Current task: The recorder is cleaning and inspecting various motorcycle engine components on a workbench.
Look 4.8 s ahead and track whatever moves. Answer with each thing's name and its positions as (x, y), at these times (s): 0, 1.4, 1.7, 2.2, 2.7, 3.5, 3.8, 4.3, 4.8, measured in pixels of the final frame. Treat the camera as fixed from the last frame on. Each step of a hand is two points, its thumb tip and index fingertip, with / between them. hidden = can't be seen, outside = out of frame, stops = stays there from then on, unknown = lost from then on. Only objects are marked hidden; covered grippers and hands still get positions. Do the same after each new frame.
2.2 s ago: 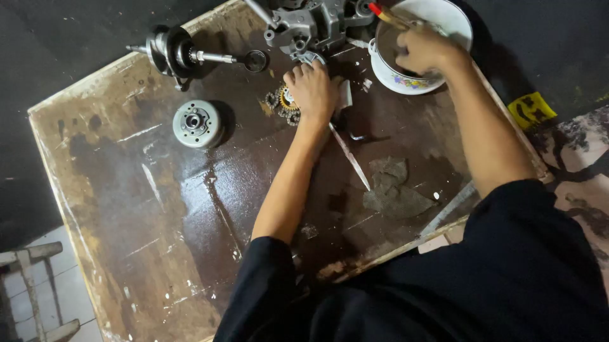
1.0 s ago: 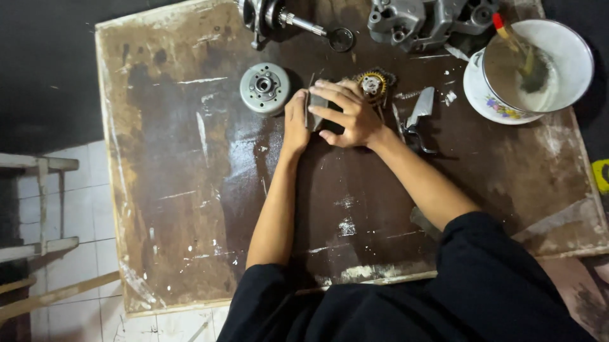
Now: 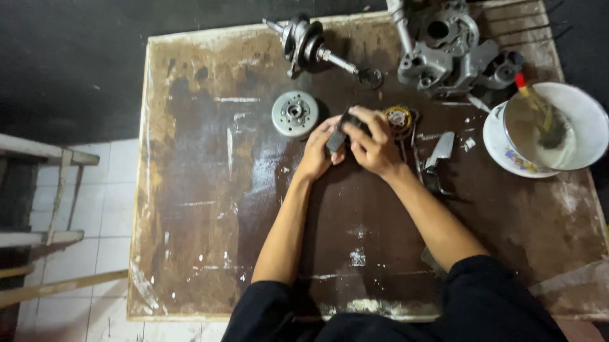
curved metal brake shoe: (338, 136) (344, 137) (345, 138) (340, 146) (334, 148) (336, 139) (340, 138) (330, 143) (339, 139)
small piece of sandpaper: (351, 120) (353, 119) (350, 120) (348, 126) (344, 139) (347, 122) (348, 118) (338, 134) (345, 123)
left hand: (332, 125)/(344, 120) (339, 130)/(352, 137) (341, 126)/(353, 142) (340, 128)/(350, 141) (332, 133)/(343, 136) (332, 128)/(340, 146) (335, 128)/(343, 142) (338, 133)/(347, 130) (338, 129)/(344, 148)
right hand: (355, 133)/(348, 118) (356, 130)/(353, 118) (356, 127)/(351, 111) (358, 131)/(348, 130) (340, 167)/(332, 150) (345, 137)/(344, 111) (350, 132)/(340, 120) (335, 156)/(325, 141) (353, 130)/(346, 110)

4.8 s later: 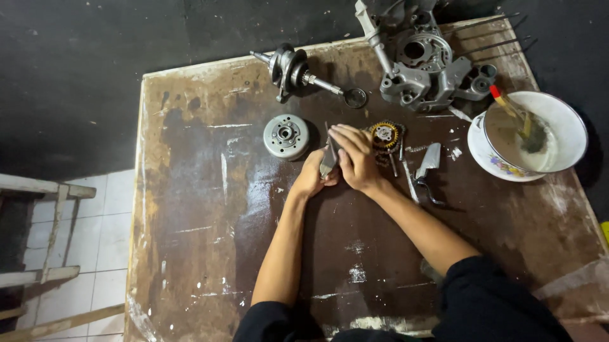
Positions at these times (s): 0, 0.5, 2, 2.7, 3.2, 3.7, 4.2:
curved metal brake shoe: (328, 159) (326, 164) (333, 163) (332, 152) (337, 147) (328, 158) (334, 144)
right hand: (340, 149)/(332, 131) (333, 162)/(322, 145) (343, 147)/(338, 130) (344, 146)/(334, 133) (349, 139)/(341, 128) (344, 150)/(331, 145) (348, 141)/(340, 129)

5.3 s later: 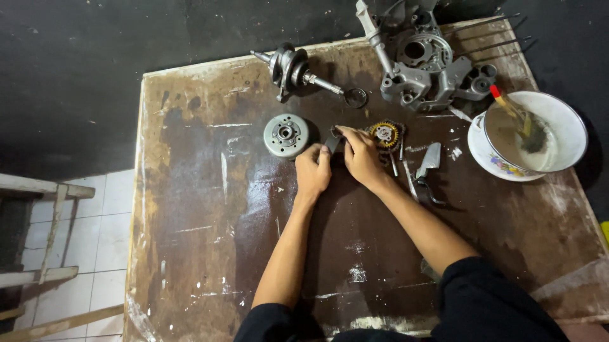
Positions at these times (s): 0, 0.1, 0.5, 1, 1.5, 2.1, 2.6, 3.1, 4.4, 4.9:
curved metal brake shoe: (332, 143) (332, 143) (333, 151) (323, 158) (330, 152) (322, 154) (329, 148) (325, 150) (330, 144) (325, 150)
small piece of sandpaper: (338, 132) (339, 131) (341, 130) (329, 148) (335, 134) (328, 144) (334, 129) (332, 138) (342, 127) (334, 143)
left hand: (326, 147)/(330, 154) (324, 148)/(324, 142) (341, 160)/(333, 143) (331, 158)/(328, 145) (330, 158)/(329, 143) (327, 160)/(326, 144) (331, 155)/(328, 141) stops
right hand: (348, 141)/(340, 126) (348, 140)/(340, 125) (348, 141)/(344, 128) (340, 159)/(325, 153) (346, 142)/(337, 126) (341, 148)/(328, 142) (346, 146)/(336, 125) (346, 147)/(334, 127) (348, 135)/(343, 126) (346, 142)/(334, 136)

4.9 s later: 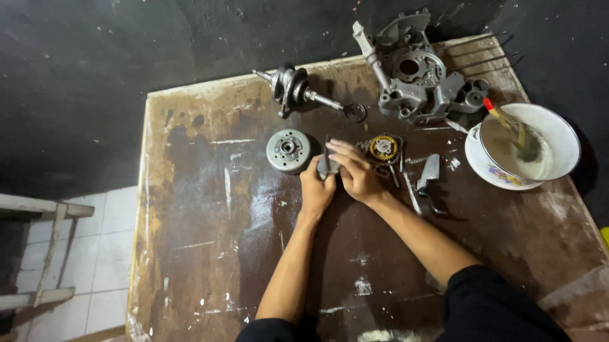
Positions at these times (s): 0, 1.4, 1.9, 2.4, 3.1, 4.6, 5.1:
small piece of sandpaper: (332, 157) (332, 152) (337, 145) (337, 154) (342, 146) (337, 150) (341, 147)
right hand: (344, 156)/(333, 151) (347, 158)/(331, 147) (345, 156)/(332, 147) (347, 156)/(337, 146) (353, 149)/(343, 141) (348, 157)/(339, 145) (348, 153)/(343, 150)

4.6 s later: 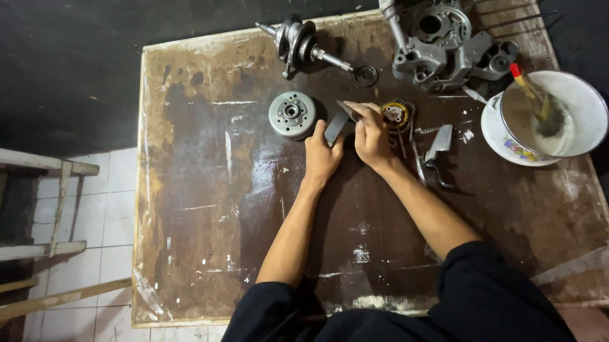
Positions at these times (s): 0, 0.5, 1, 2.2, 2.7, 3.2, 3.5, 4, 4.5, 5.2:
curved metal brake shoe: (336, 126) (337, 125) (336, 123) (331, 133) (323, 140) (326, 133) (327, 137) (322, 140) (331, 135) (357, 131)
small piece of sandpaper: (347, 110) (353, 108) (363, 94) (339, 119) (332, 131) (335, 116) (333, 122) (331, 130) (340, 116) hidden
left hand: (341, 132)/(332, 127) (342, 133)/(332, 128) (339, 130)/(330, 130) (337, 136)/(334, 127) (336, 140)/(334, 128) (333, 137)/(330, 128) (335, 139)/(334, 130) (339, 139)/(332, 129) (334, 140)/(333, 130) (352, 147)/(357, 126)
right hand: (360, 119)/(351, 104) (359, 114)/(354, 111) (372, 97)/(375, 113) (348, 121)/(333, 119) (338, 145)/(323, 142) (351, 129)/(336, 114) (343, 134)/(330, 128) (342, 140)/(328, 135) (349, 129)/(338, 116) (527, 130)/(528, 125)

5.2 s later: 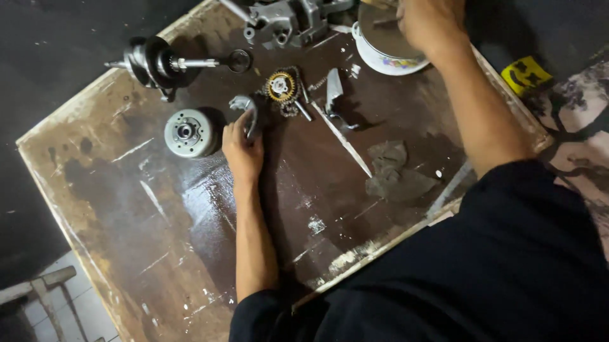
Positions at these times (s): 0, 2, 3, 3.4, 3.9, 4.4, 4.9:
curved metal brake shoe: (249, 114) (244, 134) (244, 134) (244, 134) (244, 134) (227, 91) (214, 105)
round silver flywheel rotor: (188, 133) (184, 130) (195, 134) (184, 125) (191, 134) (190, 143) (212, 133)
paintbrush with red-tipped handle: (383, 6) hidden (203, 104) (207, 99) (231, 92) (230, 82) (223, 86)
left hand: (253, 131)/(243, 110) (211, 143)/(155, 130) (222, 157)/(192, 136) (154, 156)/(149, 128) (159, 137)/(172, 123) (162, 150)/(170, 134) (177, 141)/(196, 123)
right hand: (401, 31)/(401, 25) (294, 69)/(293, 54) (202, 121)/(209, 103) (191, 110)/(188, 105) (212, 75)/(219, 82) (246, 80)/(249, 80) (226, 60)/(232, 70)

